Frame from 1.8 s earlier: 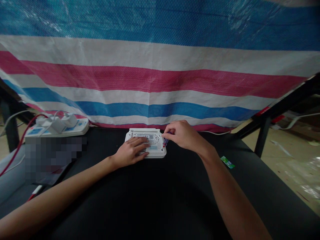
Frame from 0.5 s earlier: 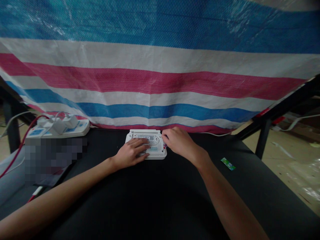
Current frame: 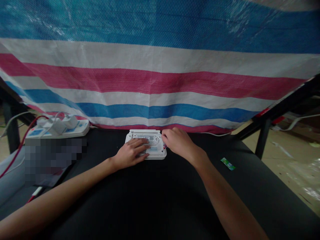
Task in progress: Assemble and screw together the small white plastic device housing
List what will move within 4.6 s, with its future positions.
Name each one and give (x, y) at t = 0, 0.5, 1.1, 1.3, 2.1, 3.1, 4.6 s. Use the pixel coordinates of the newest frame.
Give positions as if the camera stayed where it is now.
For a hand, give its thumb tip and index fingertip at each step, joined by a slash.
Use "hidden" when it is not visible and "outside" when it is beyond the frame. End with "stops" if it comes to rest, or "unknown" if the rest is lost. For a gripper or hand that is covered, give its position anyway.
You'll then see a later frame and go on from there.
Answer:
right hand: (163, 135)/(164, 139) (166, 145)/(158, 137) (164, 144)/(159, 138) (164, 144)/(159, 139) (166, 146)/(157, 137) (165, 144)/(158, 137) (162, 145)/(159, 138)

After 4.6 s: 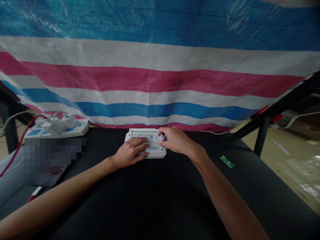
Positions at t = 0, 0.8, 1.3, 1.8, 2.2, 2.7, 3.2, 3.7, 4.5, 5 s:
right hand: (161, 143)/(158, 137) (164, 144)/(155, 136) (161, 142)/(158, 137) (164, 145)/(158, 136) (165, 144)/(159, 140) (164, 144)/(160, 141) (162, 143)/(161, 145) (161, 146)/(159, 136) (163, 144)/(161, 144) (160, 145)/(160, 139)

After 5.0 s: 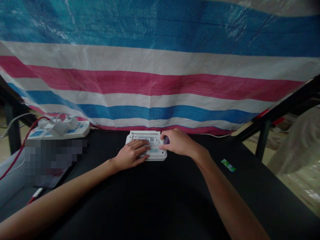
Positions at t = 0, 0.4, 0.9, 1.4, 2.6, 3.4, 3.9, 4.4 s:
left hand: (147, 156)/(151, 150) (147, 157)/(151, 150) (147, 157)/(151, 149) (147, 156)/(151, 150) (147, 156)/(151, 150) (154, 184)/(169, 183) unknown
right hand: (161, 148)/(161, 141) (165, 147)/(163, 144) (165, 145)/(169, 147) (162, 141)/(164, 143) (158, 143)/(159, 144) (158, 143)/(156, 142) stops

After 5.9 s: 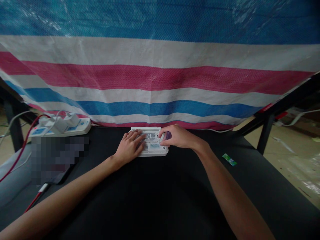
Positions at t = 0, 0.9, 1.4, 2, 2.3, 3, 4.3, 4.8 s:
purple and red screwdriver: (167, 136) (166, 131) (160, 128) (158, 129) stops
left hand: (144, 143)/(147, 136) (140, 136)/(142, 136) (141, 134)/(140, 138) (129, 134)/(131, 134) (126, 143)/(126, 142) (122, 136)/(123, 137) (141, 136)/(139, 139) (140, 133)/(139, 138)
right hand: (161, 144)/(159, 140) (162, 131)/(161, 132) (158, 128)/(155, 126) (156, 131)/(150, 129) (155, 132)/(150, 130) stops

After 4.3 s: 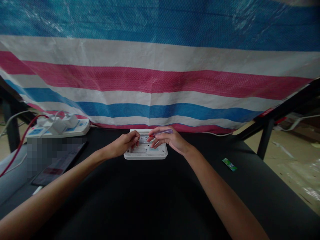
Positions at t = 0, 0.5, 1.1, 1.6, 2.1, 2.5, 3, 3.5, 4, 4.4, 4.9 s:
purple and red screwdriver: (157, 135) (156, 134) (156, 134) (158, 132) (155, 132) (149, 133) (151, 135) stops
left hand: (140, 138)/(138, 142) (139, 135)/(138, 141) (138, 134)/(137, 140) (137, 131)/(136, 133) (138, 135)/(138, 137) (135, 132)/(135, 133) (137, 136)/(138, 137) (138, 138)/(139, 136) (137, 139)/(140, 137) (136, 139)/(139, 137) (137, 137)/(138, 136)
right hand: (155, 137)/(149, 135) (154, 136)/(148, 134) (153, 137)/(147, 134) (155, 133)/(149, 132) (155, 129)/(152, 128) (152, 132)/(152, 137) (151, 133)/(152, 139) stops

